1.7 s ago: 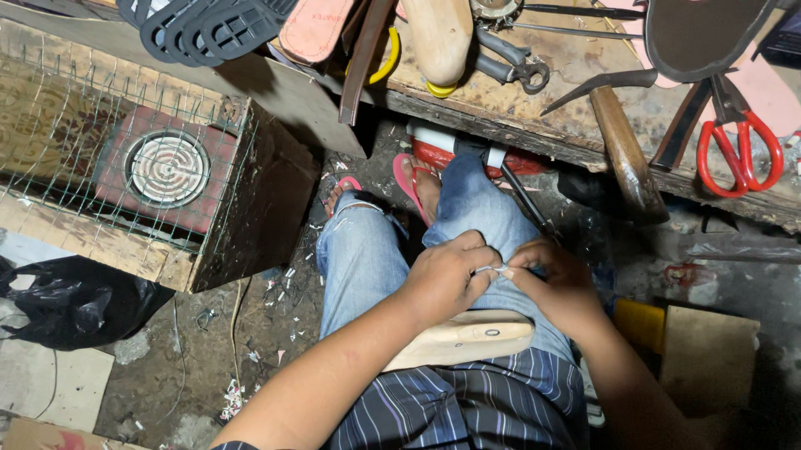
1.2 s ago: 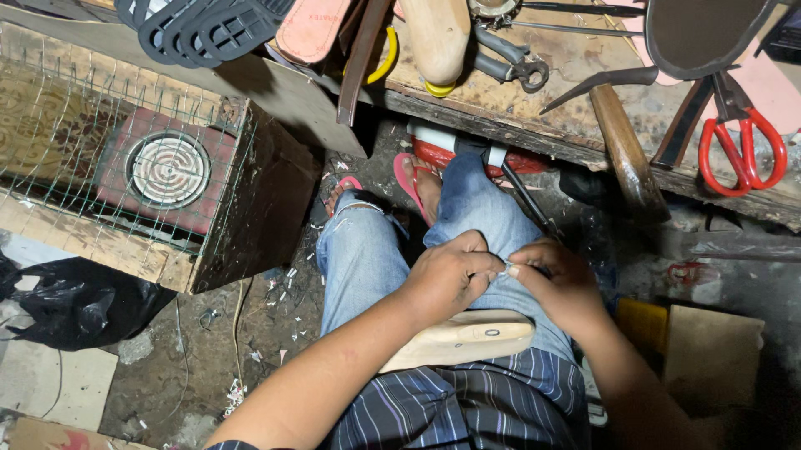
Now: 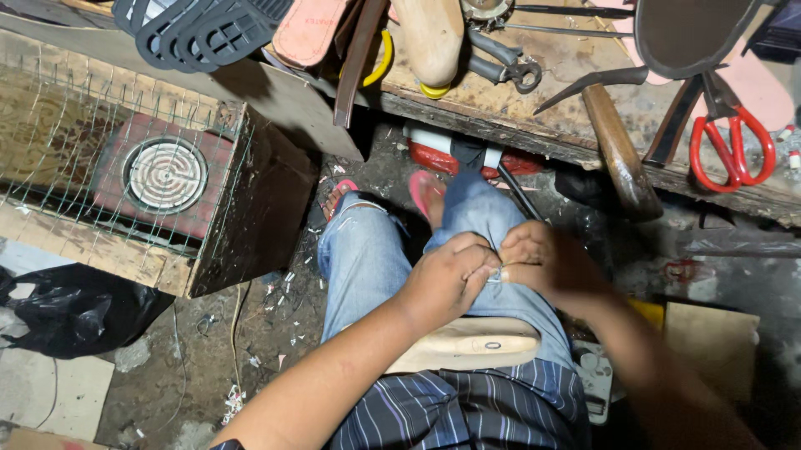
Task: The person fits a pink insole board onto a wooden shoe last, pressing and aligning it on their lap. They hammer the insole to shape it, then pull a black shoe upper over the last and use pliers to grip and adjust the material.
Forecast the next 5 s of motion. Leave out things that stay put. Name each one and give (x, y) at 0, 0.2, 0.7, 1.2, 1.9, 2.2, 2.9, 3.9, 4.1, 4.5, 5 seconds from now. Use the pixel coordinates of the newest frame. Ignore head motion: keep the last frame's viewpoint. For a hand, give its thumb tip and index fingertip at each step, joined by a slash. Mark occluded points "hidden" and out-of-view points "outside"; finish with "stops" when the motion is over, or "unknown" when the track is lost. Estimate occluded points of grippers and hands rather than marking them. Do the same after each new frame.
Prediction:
wooden shoe last: (466, 346) (466, 346) (466, 346) (466, 346) (466, 346) (466, 346) (462, 336) (436, 265) (453, 258) (459, 279) (446, 280)
wooden shoe last: (431, 32) (431, 32) (431, 32) (431, 32) (431, 32) (431, 32) (431, 32) (431, 32) (431, 32) outside outside
left hand: (489, 270)/(493, 267) (490, 261)/(492, 258) (485, 248)/(483, 245) (484, 268)/(487, 246) (483, 257)/(486, 246) (486, 251)/(467, 233) (459, 341)/(452, 285) (399, 254)/(385, 208) (421, 251)/(403, 196) (433, 300)/(418, 255) (421, 295)/(409, 258)
right hand: (507, 278)/(509, 260) (504, 267)/(509, 259) (497, 261)/(500, 253) (493, 264)/(499, 255) (496, 263)/(501, 250) (500, 263)/(507, 245) (519, 316)/(514, 282) (467, 290)/(474, 202) (471, 269)/(472, 195) (434, 48)/(462, 16) (614, 2)/(616, 14)

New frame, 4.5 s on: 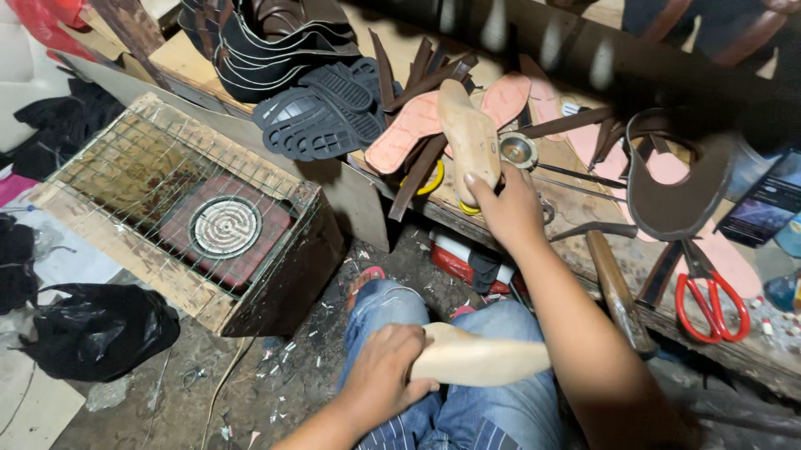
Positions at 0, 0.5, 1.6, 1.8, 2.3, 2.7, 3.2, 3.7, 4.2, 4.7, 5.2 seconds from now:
wooden shoe last: (473, 357) (468, 359) (449, 358) (442, 357) (483, 360) (442, 348) (449, 348) (452, 351) (439, 327) (429, 332) (430, 332)
wooden shoe last: (471, 140) (595, 149) (613, 177) stops
pink insole board: (501, 104) (501, 104) (494, 82) (495, 93) (482, 391) (478, 344) (459, 343) (461, 346) (439, 356) (430, 366) (430, 367)
left hand: (436, 390)/(430, 342) (426, 382)/(421, 343) (457, 125)/(454, 123) (446, 155)/(442, 150) (410, 360)/(417, 337) (414, 349)/(402, 297) (415, 353)/(410, 301) (413, 333)/(412, 308) (362, 346)/(367, 316) (351, 352)/(356, 315) (351, 353)/(357, 315)
right hand: (473, 179)/(497, 162) (613, 177)/(614, 185) (491, 345)/(491, 335) (503, 344)/(501, 335) (538, 368)/(537, 323) (463, 358)/(467, 299) (464, 368)/(447, 314) (458, 373)/(445, 318) (527, 369)/(537, 340) (504, 381)/(518, 373) (509, 378)/(517, 373)

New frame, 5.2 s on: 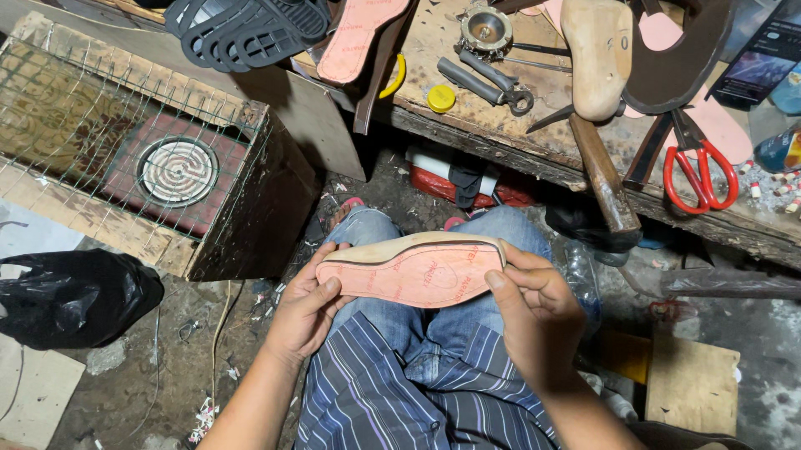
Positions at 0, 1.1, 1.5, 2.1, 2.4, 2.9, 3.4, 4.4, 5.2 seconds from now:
wooden shoe last: (411, 246) (446, 258) (436, 262) (444, 268) stops
pink insole board: (411, 275) (451, 249) (453, 249) (450, 257) (450, 257) (455, 262) (453, 262) (455, 260) (455, 255)
grey-handled pliers: (488, 82) (488, 82) (488, 82) (488, 82) (488, 82) (484, 79) (574, 5) (530, 41) (527, 47)
left hand: (334, 280)/(336, 244) (389, 251)/(383, 230) (400, 278)/(391, 230) (402, 291)/(395, 242) (402, 292)/(396, 245) (405, 292)/(399, 246) (405, 293)/(400, 247) (405, 291)/(399, 245) (409, 292)/(404, 242)
right hand: (495, 280)/(504, 273) (432, 280)/(430, 227) (438, 281)/(429, 231) (432, 294)/(427, 238) (435, 291)/(429, 235) (494, 106)/(503, 86) (570, 37)/(585, 46) (520, 89)/(528, 88) (445, 265)/(440, 256)

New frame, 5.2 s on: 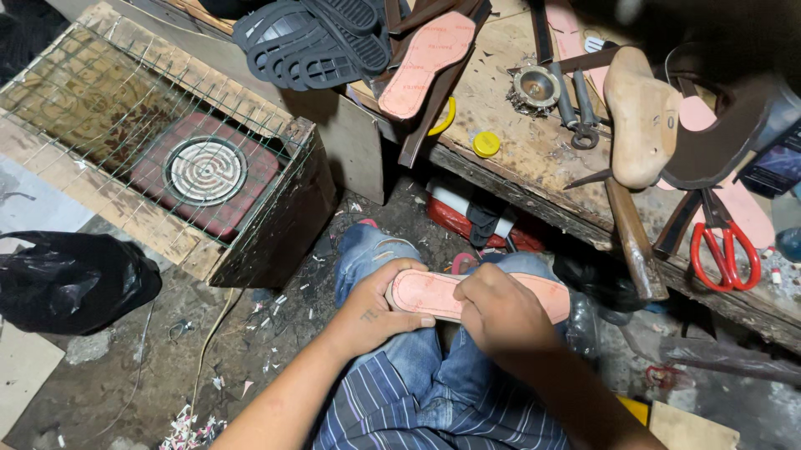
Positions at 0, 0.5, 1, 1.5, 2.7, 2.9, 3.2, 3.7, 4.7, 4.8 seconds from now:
wooden shoe last: (469, 304) (471, 305) (477, 308) (479, 307) (481, 298) (482, 295) (481, 293) (483, 293) (471, 309) (469, 309)
wooden-handled cobbler's hammer: (627, 225) (627, 225) (627, 225) (627, 225) (627, 225) (627, 225) (627, 225) (627, 225) (612, 261) (570, 293)
right hand: (467, 304)/(463, 295) (459, 301)/(461, 294) (434, 297)/(430, 286) (422, 299)/(422, 293) (407, 301)/(412, 296) (401, 297)/(408, 295) (403, 305)/(406, 291) (401, 301)/(402, 297) (592, 314)/(608, 291) (544, 339)/(553, 317)

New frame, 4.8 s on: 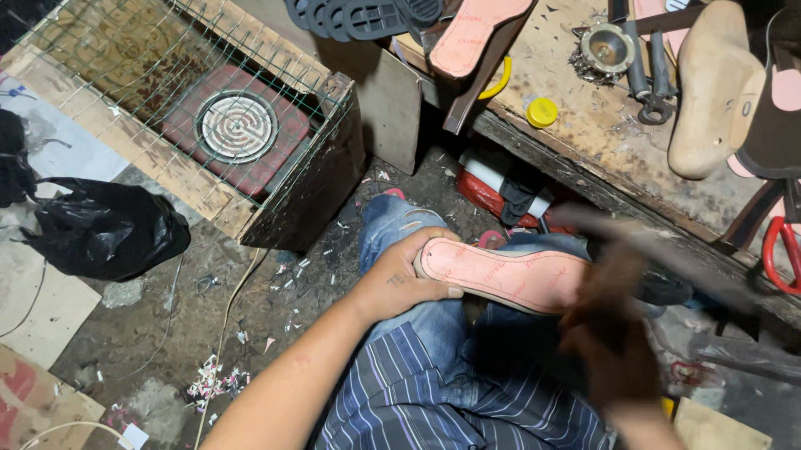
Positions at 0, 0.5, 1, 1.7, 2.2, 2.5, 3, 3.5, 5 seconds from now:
wooden shoe last: (503, 289) (512, 285) (510, 286) (506, 285) (554, 252) (462, 217) (426, 223) (435, 237) (433, 329)
pink insole board: (513, 275) (517, 275) (515, 276) (509, 271) (564, 209) (467, 297) (432, 282) hidden (428, 268)
wooden-handled cobbler's hammer: (616, 281) (499, 302) (507, 308) (560, 369) (564, 431) (553, 416) (540, 402) (540, 394) (601, 421)
left hand: (455, 296)/(459, 246) (458, 294)/(461, 244) (456, 295)/(460, 245) (446, 288)/(441, 239) (548, 270)/(542, 227) (431, 162)/(488, 182) (392, 174)/(440, 184) (412, 198)/(467, 218) (454, 331)/(477, 260)
right hand: (578, 326)/(589, 304) (508, 351)/(516, 292) (507, 358)/(522, 310) (570, 416)/(570, 393) (593, 439)/(594, 407) (541, 418)/(552, 380) (557, 411)/(570, 383) (562, 400)/(562, 376) (462, 408)/(469, 329)

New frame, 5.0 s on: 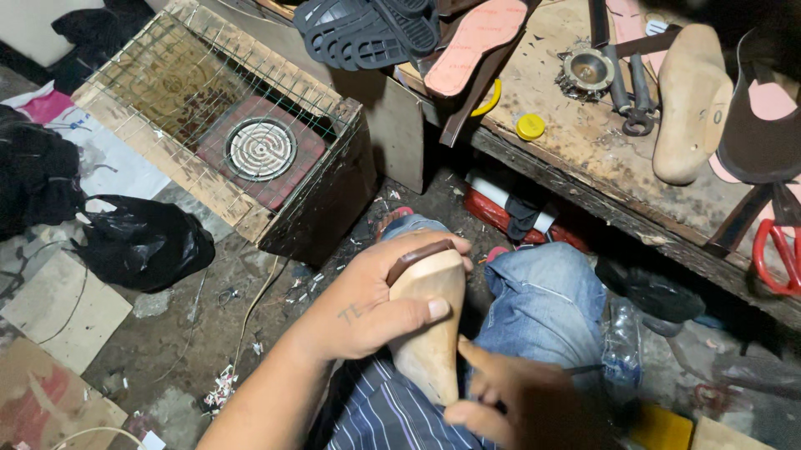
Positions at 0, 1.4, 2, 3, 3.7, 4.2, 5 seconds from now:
wooden shoe last: (428, 323) (489, 308) (481, 282) (485, 277) stops
pink insole board: (417, 257) (492, 290) (484, 275) (488, 275) stops
left hand: (439, 312)/(463, 252) (487, 333)/(501, 268) (526, 329)/(545, 295) (534, 326)/(545, 294) (536, 326)/(546, 294) (539, 326)/(549, 293) (541, 326)/(553, 293)
right hand: (460, 407)/(467, 331) (590, 348)/(595, 304) (565, 327)/(572, 299) (578, 257)/(578, 243) (590, 174)/(606, 156) (609, 163)/(608, 153) (600, 164)/(606, 154)

